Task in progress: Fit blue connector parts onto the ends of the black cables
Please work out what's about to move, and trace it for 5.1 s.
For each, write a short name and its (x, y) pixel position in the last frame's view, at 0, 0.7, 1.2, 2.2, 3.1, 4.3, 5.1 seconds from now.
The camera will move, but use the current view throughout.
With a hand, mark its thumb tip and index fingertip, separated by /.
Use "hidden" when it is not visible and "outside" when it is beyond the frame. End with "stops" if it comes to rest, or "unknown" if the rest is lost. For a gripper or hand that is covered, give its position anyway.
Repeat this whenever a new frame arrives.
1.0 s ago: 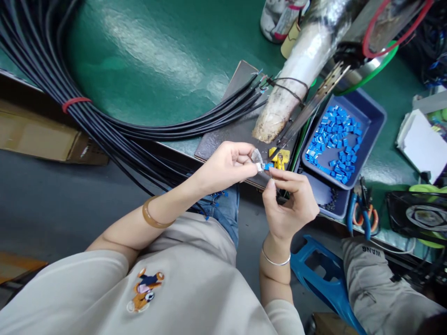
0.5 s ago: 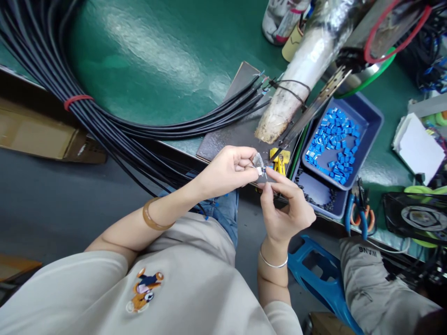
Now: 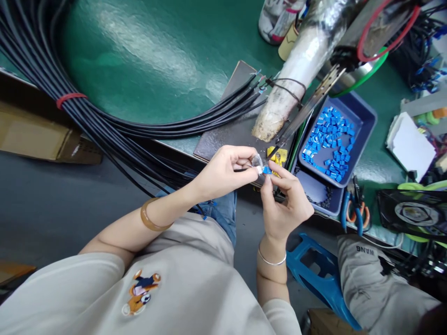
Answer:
black cable: (242, 165) (244, 159) (245, 160) (245, 165) (247, 164) (246, 162) (238, 187)
blue connector: (267, 170) (269, 164) (271, 163) (269, 166) (271, 165) (268, 164) (266, 189)
left hand: (262, 173)/(257, 176) (261, 167)/(261, 167) (262, 166)/(261, 166) (260, 170)/(256, 172) (260, 169)/(260, 169) (262, 169)/(264, 168) (258, 193)/(246, 206)
right hand: (266, 180)/(266, 179) (266, 177)/(266, 179) (266, 178)/(266, 180) (267, 177)/(266, 178) (268, 175)/(267, 174) (266, 177)/(265, 181) (270, 185)/(274, 188)

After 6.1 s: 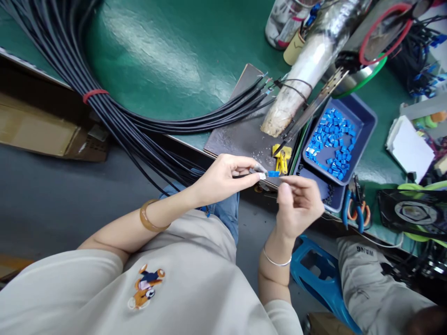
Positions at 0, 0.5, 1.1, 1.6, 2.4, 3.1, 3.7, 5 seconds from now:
black cable: (244, 174) (248, 164) (251, 159) (248, 170) (248, 177) (250, 162) stops
blue connector: (274, 174) (271, 163) (277, 158) (275, 168) (274, 179) (272, 163) (276, 158) (276, 158)
left hand: (264, 177)/(265, 178) (266, 165)/(259, 172) (270, 160)/(269, 165) (263, 172)/(262, 177) (268, 184)/(259, 189) (267, 165)/(259, 173) (265, 159)/(261, 167) (268, 160)/(259, 167)
right hand: (282, 181)/(283, 179) (271, 175)/(272, 174) (273, 171)/(275, 170) (285, 173)/(287, 174) (292, 195)/(286, 196) (271, 178)/(274, 177) (274, 170)/(278, 171) (275, 172)/(279, 173)

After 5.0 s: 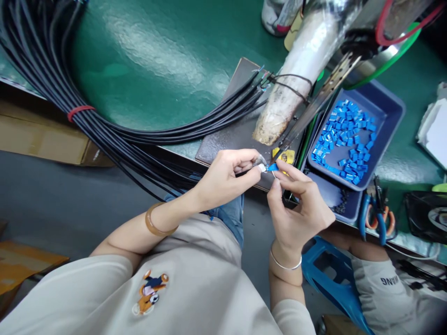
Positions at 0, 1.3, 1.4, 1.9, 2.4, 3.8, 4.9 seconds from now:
black cable: (244, 171) (244, 171) (242, 170) (240, 182) hidden hidden hidden
blue connector: (272, 167) (274, 165) (275, 164) (269, 179) hidden hidden hidden
thin solder wire: (274, 176) (271, 173) (270, 171) (308, 173) (347, 174) (340, 136) (320, 181)
black cable: hidden hidden hidden hidden hidden (207, 163) (243, 178)
small black plastic part: hidden hidden hidden hidden hidden (317, 188) (324, 199)
left hand: (263, 170)/(253, 179) (264, 168)/(263, 173) (262, 168)/(260, 173) (257, 185)/(260, 187) (232, 161)/(236, 162) (235, 169)/(236, 169) (264, 187)/(257, 189)
right hand: (273, 183)/(276, 186) (272, 180)/(272, 179) (272, 180)/(271, 179) (275, 188)/(276, 187) (336, 212)/(334, 207) (317, 187)/(319, 188) (322, 199)/(324, 198)

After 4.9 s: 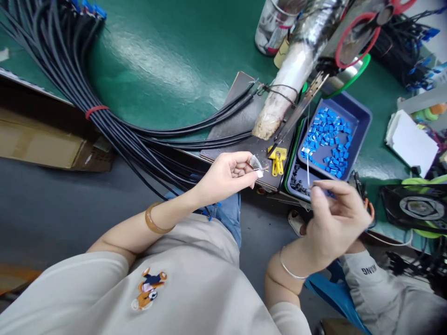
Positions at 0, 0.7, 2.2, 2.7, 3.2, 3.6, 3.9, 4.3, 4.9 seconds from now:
thin solder wire: (308, 169) hidden (305, 201) hidden hidden hidden hidden hidden hidden
black cable: (244, 168) (242, 176) (207, 251) (235, 181) (240, 172) (242, 170) (240, 168) (245, 172) (246, 176)
small black plastic part: (312, 184) (264, 175) hidden (273, 187) (265, 179) (266, 178) (266, 177) (273, 175) (269, 177)
left hand: (263, 176)/(257, 178) (264, 184)/(256, 185) (223, 254)/(218, 272) (258, 185)/(253, 182) (262, 175)/(258, 176) (264, 176)/(257, 178) (261, 171)/(256, 175) (266, 179)/(261, 180) (264, 179)/(265, 182)
right hand: (310, 184)/(312, 183) (264, 177)/(263, 175) (317, 199)/(318, 189) (277, 193)/(276, 187) (265, 185)/(264, 180) (267, 187)/(267, 183) (269, 186)/(268, 185) (276, 181)/(273, 178) (272, 178)/(268, 174)

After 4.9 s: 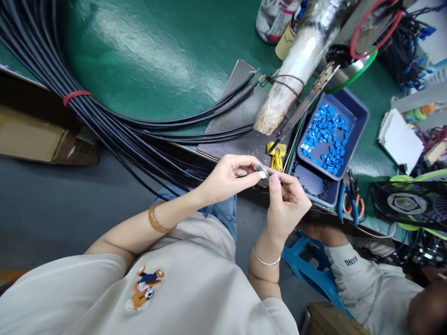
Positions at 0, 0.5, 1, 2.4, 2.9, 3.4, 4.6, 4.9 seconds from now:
black cable: (246, 173) (245, 178) (246, 180) (240, 178) (244, 178) (233, 159) (245, 160) (245, 159)
blue connector: hidden hidden hidden (330, 149) (312, 164) (270, 167) (268, 160) (272, 162)
left hand: (264, 176)/(265, 179) (262, 180)/(261, 182) (264, 189)/(264, 193) (255, 179)/(258, 175) (255, 178)/(257, 175) (251, 163)/(246, 166) (260, 165)/(255, 170) (260, 165)/(252, 170)
right hand: (273, 175)/(268, 171) (271, 176)/(266, 174) (304, 185)/(299, 183) (329, 147)/(335, 150) (310, 168)/(314, 171) (269, 174)/(274, 176) (269, 173)/(272, 176) (274, 174)/(276, 178)

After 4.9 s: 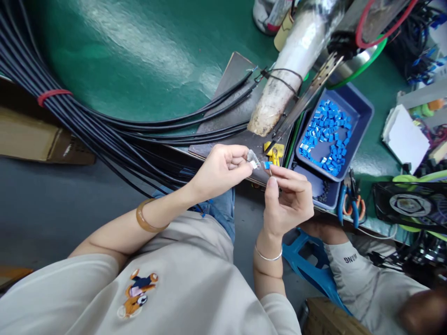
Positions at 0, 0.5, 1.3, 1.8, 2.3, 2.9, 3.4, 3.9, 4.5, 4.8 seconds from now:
blue connector: (267, 165) (270, 163) (264, 156) (262, 156) (263, 155) (263, 158) (267, 157) (267, 157) (263, 157) (267, 157)
left hand: (255, 168)/(247, 174) (255, 167)/(249, 173) (256, 161)/(251, 166) stops
right hand: (270, 178)/(272, 182) (272, 177)/(274, 179) (264, 169)/(264, 171) (263, 170)/(264, 173) (263, 168)/(264, 170) (263, 169)/(264, 174) (264, 168)/(264, 170) stops

